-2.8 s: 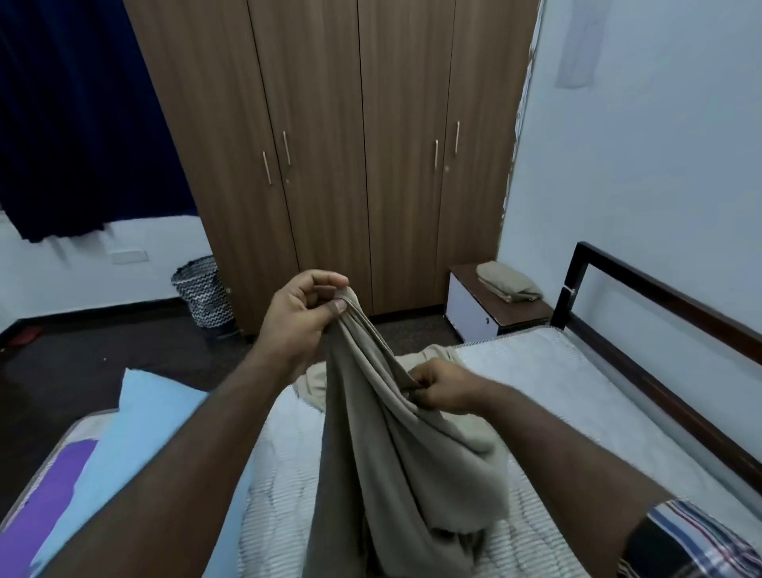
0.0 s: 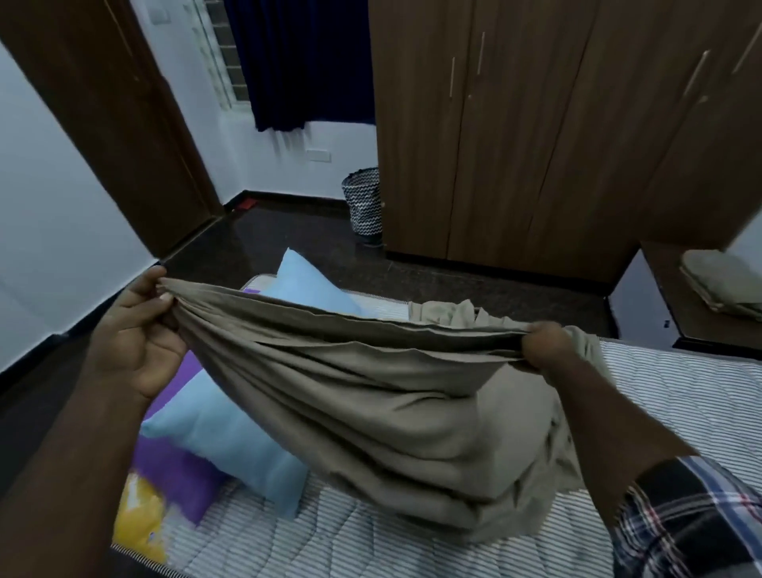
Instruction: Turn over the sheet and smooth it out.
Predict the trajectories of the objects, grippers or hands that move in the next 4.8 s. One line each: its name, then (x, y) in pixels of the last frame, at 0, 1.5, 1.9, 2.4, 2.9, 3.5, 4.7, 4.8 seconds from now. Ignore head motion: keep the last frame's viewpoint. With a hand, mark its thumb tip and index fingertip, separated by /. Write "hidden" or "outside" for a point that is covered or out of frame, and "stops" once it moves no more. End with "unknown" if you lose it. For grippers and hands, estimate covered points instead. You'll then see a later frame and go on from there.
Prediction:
beige sheet: (411, 417) (678, 8) (506, 202) (510, 299) (603, 143) (513, 300) (531, 345) (510, 355)
left hand: (170, 298)/(157, 265) outside outside (317, 41)/(320, 14) outside (322, 78)/(334, 59) (338, 155)/(352, 142) (343, 171)/(360, 160)

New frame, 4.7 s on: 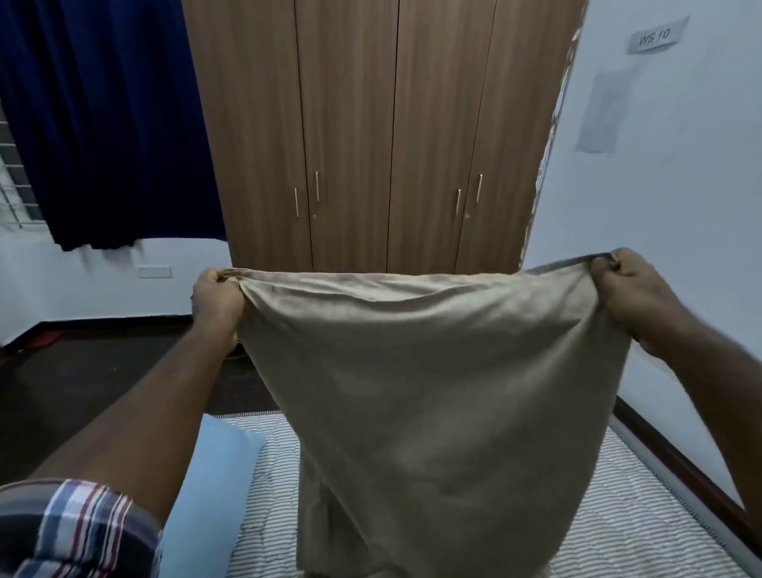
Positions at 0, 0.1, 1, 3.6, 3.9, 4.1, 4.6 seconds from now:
beige sheet: (435, 417) (422, 431) (417, 403) hidden hidden hidden (507, 327)
left hand: (227, 286)/(240, 274) (233, 300)/(248, 288) (334, 338)/(332, 334) unknown
right hand: (594, 254)/(589, 274) (575, 274)/(564, 303) (548, 340)/(541, 332) unknown

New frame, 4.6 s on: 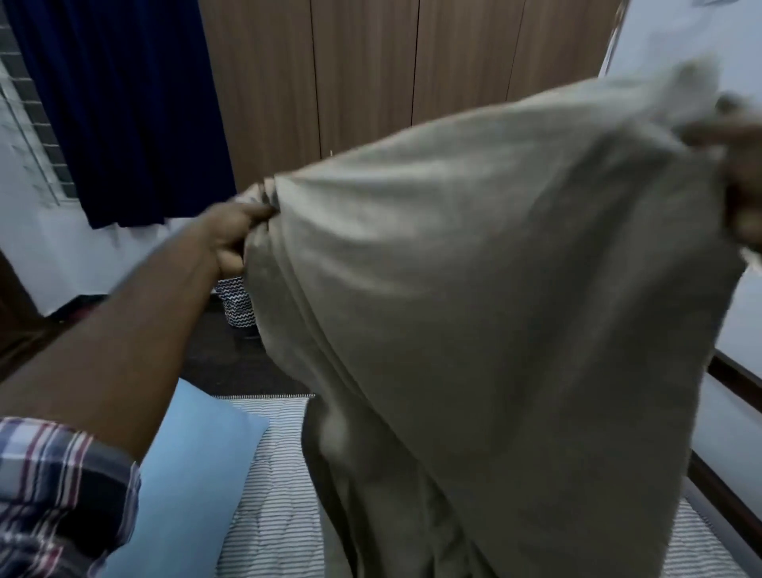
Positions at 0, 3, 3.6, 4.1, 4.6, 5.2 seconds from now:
beige sheet: (500, 334) hidden (443, 384) (418, 418) (436, 386) (426, 382)

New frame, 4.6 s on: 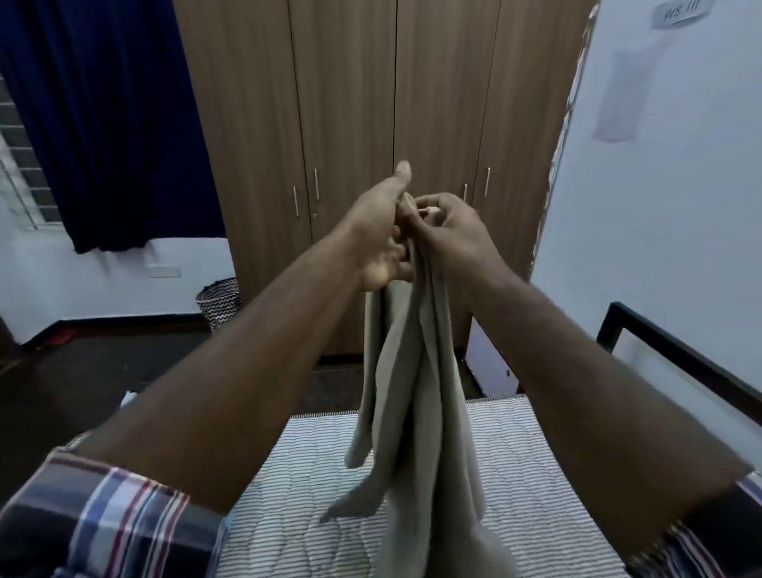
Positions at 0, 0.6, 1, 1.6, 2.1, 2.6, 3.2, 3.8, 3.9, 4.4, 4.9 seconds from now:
beige sheet: (423, 411) (412, 407) (422, 423) (385, 331) (398, 383) (404, 567) (399, 420) (376, 560) (373, 558) (376, 555) (377, 563)
left hand: (414, 173)/(448, 213) (369, 322)/(363, 300) (341, 311)/(358, 315) (350, 155)/(342, 169) (352, 349)/(349, 327) (347, 573)/(354, 577) (367, 380)/(369, 361) outside outside outside outside
right hand: (391, 206)/(405, 212) (443, 189)/(441, 161) (477, 204)/(479, 174) (560, 187)/(551, 148) (485, 216)/(491, 192) (452, 478)/(445, 466) (466, 335)/(485, 298) outside outside outside outside

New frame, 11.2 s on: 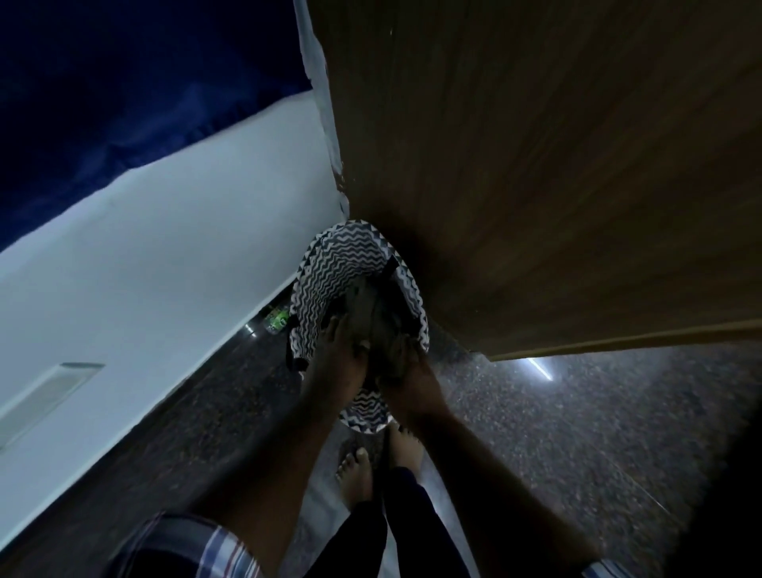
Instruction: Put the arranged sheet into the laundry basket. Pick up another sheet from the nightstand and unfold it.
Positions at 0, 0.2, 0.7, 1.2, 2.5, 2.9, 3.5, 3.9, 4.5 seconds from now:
left hand: (364, 340)/(350, 320) (362, 379)/(347, 337) (563, 477)/(551, 393) outside outside outside outside outside outside
right hand: (381, 371)/(409, 339) (381, 390)/(412, 344) (563, 479)/(592, 411) outside outside outside outside outside outside

